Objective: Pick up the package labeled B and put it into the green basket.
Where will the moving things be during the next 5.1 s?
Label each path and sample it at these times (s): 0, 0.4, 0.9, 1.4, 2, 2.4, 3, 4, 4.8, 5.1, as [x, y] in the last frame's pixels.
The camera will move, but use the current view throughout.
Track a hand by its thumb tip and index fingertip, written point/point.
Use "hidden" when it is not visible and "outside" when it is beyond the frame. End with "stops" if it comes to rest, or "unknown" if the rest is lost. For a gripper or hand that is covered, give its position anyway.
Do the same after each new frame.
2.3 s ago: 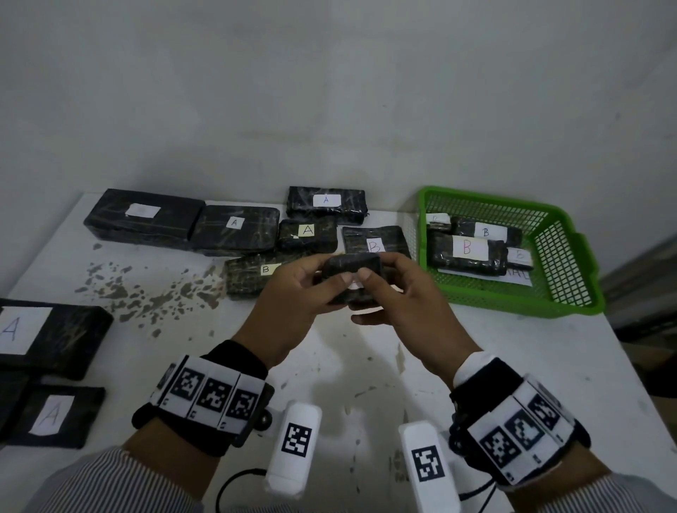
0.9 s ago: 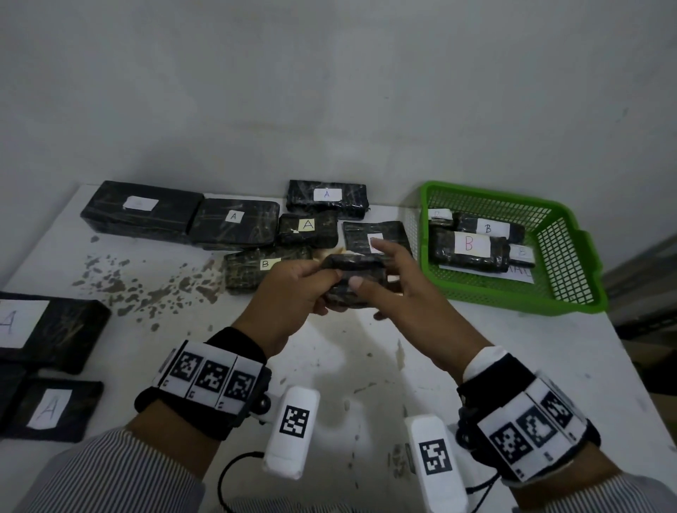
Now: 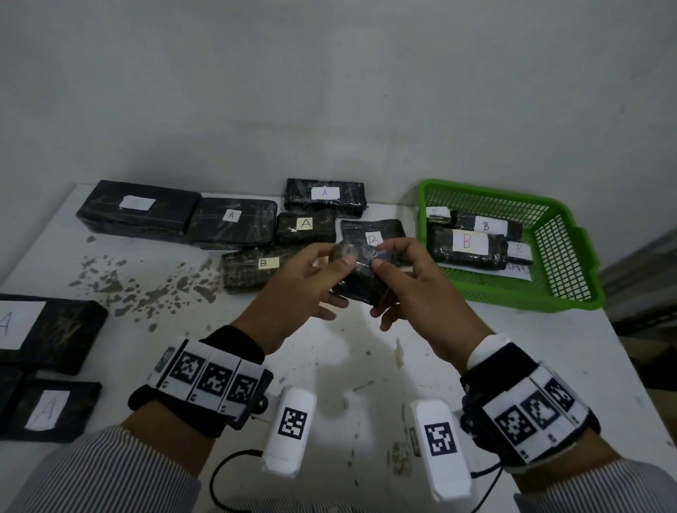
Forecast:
small black package with white label: [364, 273] [354, 270] [352, 268] [344, 273] [367, 286] [368, 272] [426, 287] [533, 265] stops
left hand: [353, 259]/[353, 257] [345, 269]/[349, 261] [350, 261]/[353, 266] [346, 271]/[352, 289] [357, 271]/[367, 277] [360, 302]/[360, 263] [409, 283]/[415, 275] [464, 276]/[458, 280] [349, 290]/[352, 289] [237, 282]/[229, 278]
right hand: [376, 260]/[377, 253] [368, 273]/[361, 277] [350, 294]/[361, 279] [358, 269]/[356, 271] [359, 317]/[357, 262] [373, 261]/[366, 258] [429, 295]/[437, 253] [540, 263]/[541, 263] [397, 265]/[403, 275] [307, 266]/[314, 261]

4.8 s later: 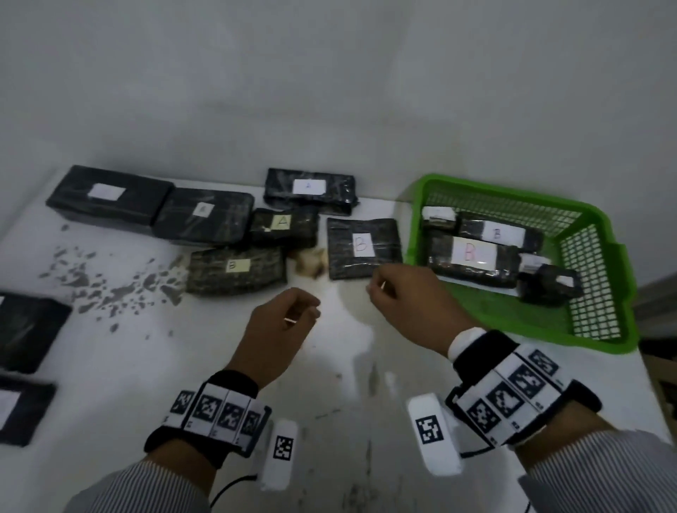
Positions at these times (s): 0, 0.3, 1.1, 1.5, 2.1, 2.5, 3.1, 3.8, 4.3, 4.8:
long dark package with yellow B label: [237, 270] [237, 270] [232, 278] [217, 252] [277, 254] [308, 299] [285, 340] [302, 313] [308, 299] [294, 319]
left hand: [315, 309]/[318, 309] [200, 287]/[195, 281] [184, 283]/[187, 270] [170, 271]/[172, 239] [238, 283]/[243, 266] [270, 292]/[261, 264] [259, 318]/[258, 298] [262, 304]/[271, 297] [299, 378]/[285, 253] [288, 344]/[304, 310]
right hand: [370, 286]/[377, 299] [274, 276]/[287, 268] [248, 278]/[256, 280] [220, 274]/[244, 250] [289, 283]/[341, 240] [316, 324]/[371, 276] [270, 338]/[325, 301] [311, 294]/[363, 261] [327, 302]/[333, 296] [276, 296]/[308, 261]

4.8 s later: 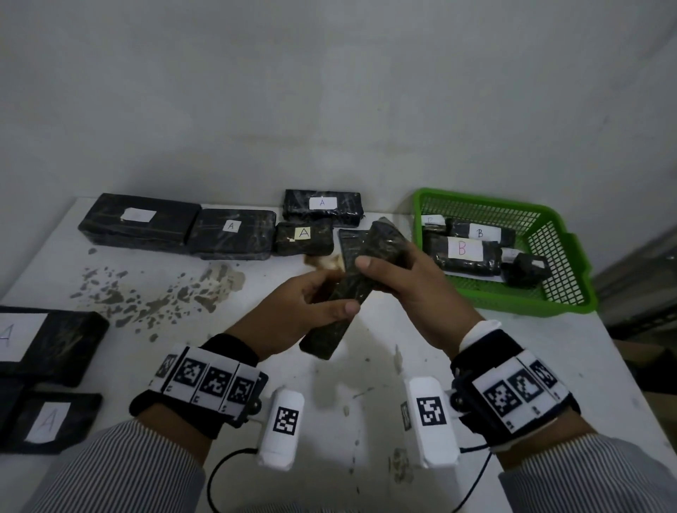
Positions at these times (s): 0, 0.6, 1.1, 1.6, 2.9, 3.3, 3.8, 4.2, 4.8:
long dark package with yellow B label: [352, 289] [366, 269] [361, 291] [354, 286] [342, 270] [359, 278] [347, 285] [342, 293] [339, 293]
left hand: [357, 302]/[359, 282] [354, 294]/[358, 269] [342, 282]/[349, 264] [332, 268]/[341, 266] [326, 281]/[317, 247] [349, 277]/[352, 267] [335, 265]/[340, 265] [325, 269]/[331, 270] [334, 262]/[342, 263]
right hand: [354, 259]/[359, 243] [349, 279]/[386, 233] [360, 257]/[370, 242] [351, 271]/[356, 277] [371, 263]/[373, 265] [369, 285]/[370, 273] [357, 290]/[349, 283] [349, 280]/[357, 303] [328, 306]/[323, 298]

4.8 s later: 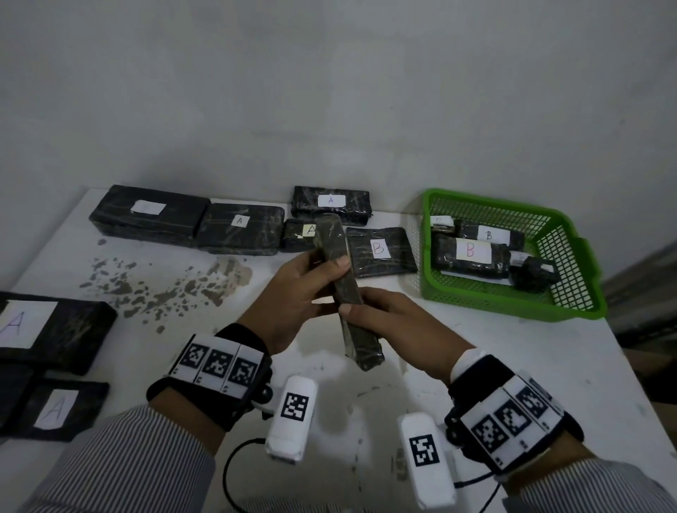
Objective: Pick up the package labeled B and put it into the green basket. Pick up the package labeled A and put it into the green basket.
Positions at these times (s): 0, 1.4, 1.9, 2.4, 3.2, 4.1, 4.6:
long dark package with yellow B label: [348, 291] [375, 303] [461, 290] [504, 263] [455, 284] [484, 282] [484, 282]
left hand: [344, 259]/[352, 261] [362, 263]/[372, 264] [455, 256]/[455, 268] [491, 231]/[468, 241] [450, 285]/[441, 250] [383, 289]/[382, 287] [279, 253]/[279, 247]
right hand: [338, 303]/[332, 295] [395, 274]/[386, 276] [487, 312]/[475, 290] [553, 258]/[548, 252] [499, 281]/[493, 256] [430, 260]/[435, 267] [321, 223]/[337, 233]

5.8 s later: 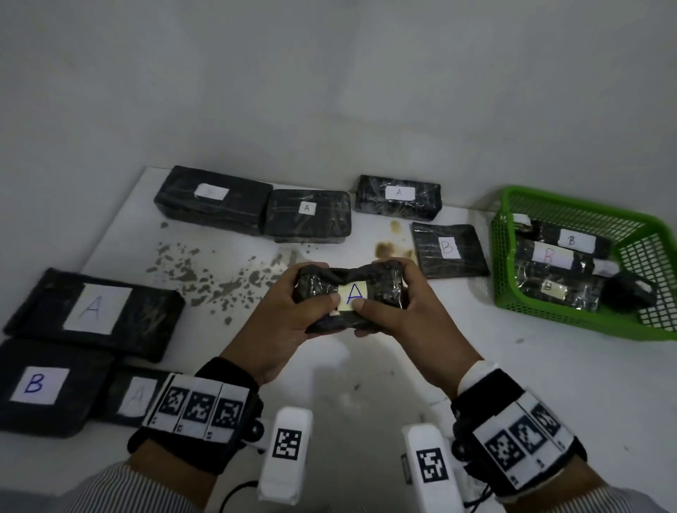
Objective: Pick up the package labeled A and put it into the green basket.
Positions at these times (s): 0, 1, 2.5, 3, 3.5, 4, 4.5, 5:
dark package with yellow A label: [350, 297] [342, 302] [363, 296] [395, 315] [440, 308] [436, 310] [439, 311] [443, 314]
left hand: [334, 297]/[333, 272] [321, 284]/[325, 282] [337, 295]/[346, 288] [375, 294]/[389, 299] [426, 303]/[430, 301] [411, 292]/[427, 298] [422, 305]/[421, 291] [423, 298]/[425, 284]
right hand: [357, 304]/[372, 274] [342, 302]/[353, 283] [378, 293]/[370, 283] [412, 301]/[410, 292] [456, 302]/[458, 289] [451, 318]/[456, 283] [455, 312]/[466, 282] [460, 319]/[467, 285]

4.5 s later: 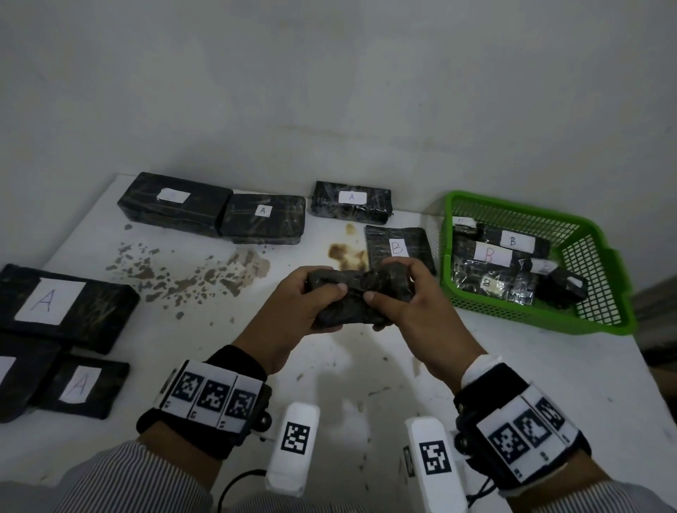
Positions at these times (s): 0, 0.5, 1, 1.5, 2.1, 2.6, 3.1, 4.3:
dark package with yellow A label: [359, 295] [362, 299] [363, 305] [348, 300] [361, 293] [384, 290] [366, 308] [373, 295]
left hand: [337, 287]/[339, 275] [336, 280]/[342, 269] [334, 278]/[342, 273] [317, 279]/[319, 281] [354, 289]/[347, 285] [366, 317]/[366, 307] [358, 289]/[354, 275] [361, 298]/[373, 288]
right hand: [366, 293]/[379, 267] [372, 301]/[381, 270] [385, 283]/[376, 288] [377, 290]/[367, 289] [377, 291]/[378, 296] [384, 270]/[371, 285] [373, 312]/[359, 284] [378, 323]/[382, 271]

